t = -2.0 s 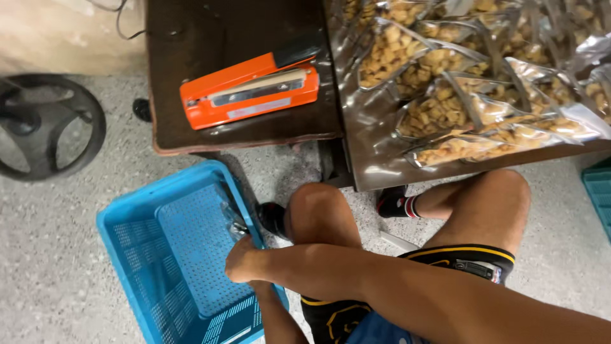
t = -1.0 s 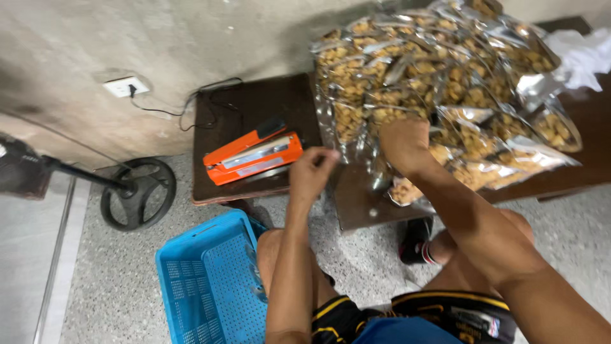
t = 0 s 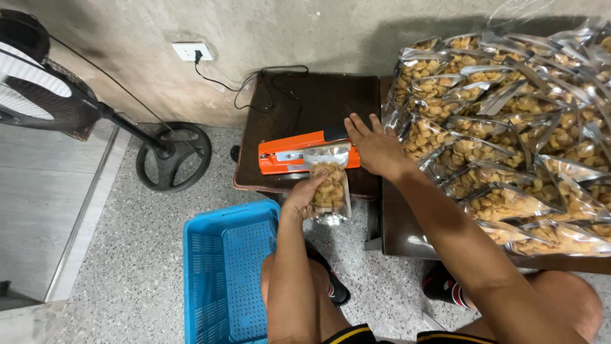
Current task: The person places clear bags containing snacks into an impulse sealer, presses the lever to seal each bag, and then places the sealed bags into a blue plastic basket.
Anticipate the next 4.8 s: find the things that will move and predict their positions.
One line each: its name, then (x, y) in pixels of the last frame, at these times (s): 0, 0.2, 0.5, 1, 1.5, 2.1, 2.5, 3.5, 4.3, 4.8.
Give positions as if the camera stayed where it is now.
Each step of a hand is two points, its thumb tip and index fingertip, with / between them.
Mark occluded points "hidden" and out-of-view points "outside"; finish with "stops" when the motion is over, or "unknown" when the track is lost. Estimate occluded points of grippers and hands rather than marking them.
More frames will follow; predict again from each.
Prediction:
clear snack bag: (328, 185) (323, 182) (321, 184) (318, 187) (318, 187) (335, 194) (353, 216) (282, 286) (279, 283) hidden
left hand: (326, 170)/(334, 181) (320, 165)/(330, 174) (317, 163)/(327, 170) (316, 166)/(326, 171) (316, 166)/(326, 171) (337, 187)/(344, 191) (361, 222)/(364, 214) (255, 285)/(233, 276) (277, 293)/(272, 300) (286, 212)/(281, 208)
right hand: (369, 151)/(348, 118) (363, 149)/(346, 119) (365, 154)/(349, 124) (370, 157)/(349, 129) (368, 160)/(349, 129) (374, 151)/(357, 121) (392, 168)/(374, 145) (256, 286)/(254, 285) (257, 298)/(248, 296) (454, 221)/(450, 199)

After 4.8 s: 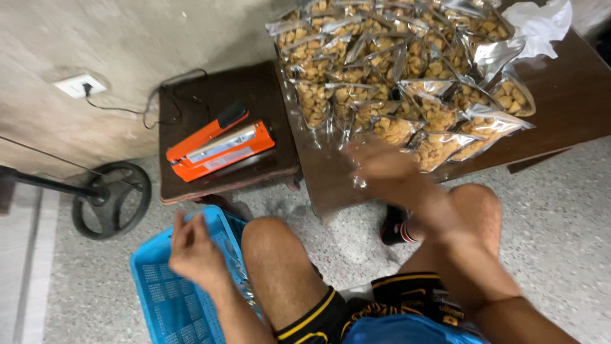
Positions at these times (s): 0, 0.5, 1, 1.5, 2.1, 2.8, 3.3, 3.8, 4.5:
clear snack bag: (437, 151) (337, 172) (276, 186) (255, 182) (249, 184) (248, 183) (248, 184) (248, 185) (256, 183)
left hand: (201, 217)/(198, 215) (326, 196)/(314, 156) (268, 180)/(270, 179) (239, 169)/(248, 169) (231, 168)/(239, 170) (228, 166)/(237, 167) (228, 167)/(235, 171) (229, 168)/(237, 171) (236, 176)/(243, 175)
right hand: (355, 175)/(347, 157) (340, 149)/(338, 148) (278, 140)/(256, 109) (276, 134)/(252, 109) (276, 135)/(255, 114) (278, 136)/(257, 114) (279, 139)/(256, 116) (280, 143)/(257, 117) (280, 131)/(255, 107)

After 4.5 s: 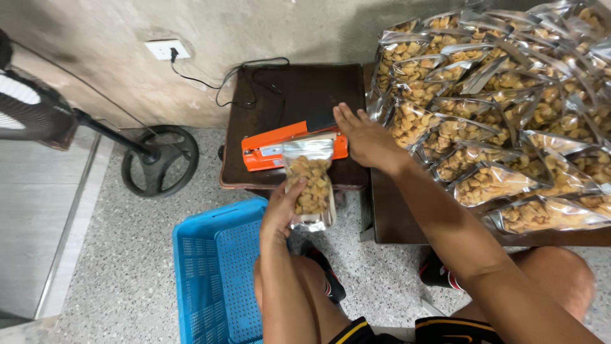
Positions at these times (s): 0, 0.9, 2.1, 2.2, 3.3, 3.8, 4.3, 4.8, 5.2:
clear snack bag: (310, 183) (234, 274) (276, 269) (278, 271) hidden hidden hidden hidden hidden
clear snack bag: (496, 184) (496, 184) (496, 184) (496, 184) (431, 192) (320, 177) (306, 171) stops
left hand: (303, 179)/(306, 177) (237, 281)/(206, 258) (291, 289)/(274, 295) (289, 295)/(264, 303) (399, 206)/(389, 164) (314, 176)/(320, 173) (294, 169)/(306, 166) stops
right hand: (357, 141)/(337, 109) (242, 263)/(235, 262) (277, 298)/(277, 296) (270, 302)/(268, 300) (449, 164)/(445, 159) (347, 129)/(331, 97) (352, 137)/(333, 107) (359, 141)/(336, 110) (357, 144)/(336, 112)

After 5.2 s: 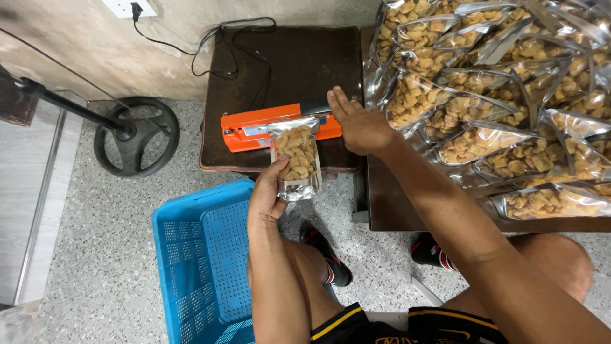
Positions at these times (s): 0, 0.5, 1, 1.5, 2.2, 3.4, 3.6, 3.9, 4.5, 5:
clear snack bag: (295, 159) (294, 159) (303, 160) (333, 173) (228, 236) (254, 225) (262, 243) (262, 243) hidden hidden
clear snack bag: (413, 99) (413, 99) (413, 99) (413, 99) (413, 99) (413, 99) (413, 99) (413, 96) (361, 153) (302, 148)
left hand: (283, 158)/(295, 154) (283, 159)/(295, 155) (291, 166)/(304, 164) (317, 216)/(319, 179) (201, 239)/(181, 224) (241, 196)/(239, 190) (238, 178)/(233, 172) (324, 144)/(317, 142) (372, 169)/(362, 147) (291, 138)/(302, 141)
right hand: (356, 129)/(332, 91) (359, 133)/(331, 92) (354, 123)/(333, 81) (348, 138)/(340, 130) (212, 232)/(203, 232) (231, 212)/(229, 205) (272, 172)/(265, 165) (435, 82)/(439, 69) (375, 105)/(369, 90) (353, 111)/(334, 76)

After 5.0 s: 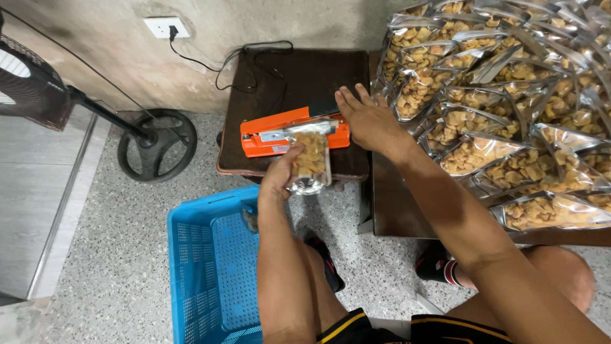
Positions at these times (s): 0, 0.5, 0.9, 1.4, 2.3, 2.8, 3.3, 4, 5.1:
clear snack bag: (309, 158) (302, 161) (301, 161) (303, 159) (346, 189) (272, 225) (244, 214) (255, 218) (283, 233)
clear snack bag: (477, 155) (477, 155) (477, 155) (477, 155) (477, 155) (477, 155) (477, 155) (477, 155) (458, 157)
left hand: (300, 146)/(309, 150) (293, 147)/(302, 151) (293, 149)/(302, 153) (294, 148)/(303, 153) (337, 192)/(343, 174) (269, 229)/(236, 192) (237, 227)/(231, 228) (265, 232)/(259, 233) (422, 172)/(411, 140)
right hand: (357, 124)/(340, 93) (359, 128)/(340, 101) (358, 127)/(342, 103) (357, 126)/(342, 102) (375, 130)/(365, 117) (276, 206)/(262, 203) (237, 232)/(223, 226) (240, 247)/(242, 241) (492, 138)/(475, 134)

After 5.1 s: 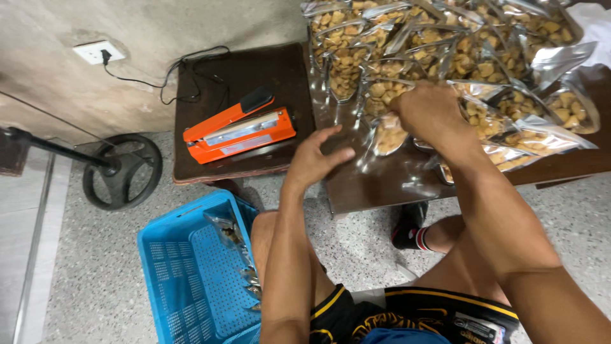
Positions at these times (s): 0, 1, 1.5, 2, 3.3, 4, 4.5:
clear snack bag: (390, 134) (262, 161) (259, 163) (257, 164) (288, 170) (239, 188) (219, 248)
left hand: (349, 155)/(336, 127) (243, 152)/(257, 152) (239, 151)/(251, 150) (239, 150)/(251, 150) (271, 169)/(276, 154) (211, 210)/(172, 185) (192, 250)/(195, 255)
right hand: (402, 111)/(390, 111) (290, 117)/(265, 91) (298, 121)/(272, 98) (297, 124)/(273, 99) (303, 114)/(293, 92) (218, 178)/(209, 174) (198, 246)/(195, 246)

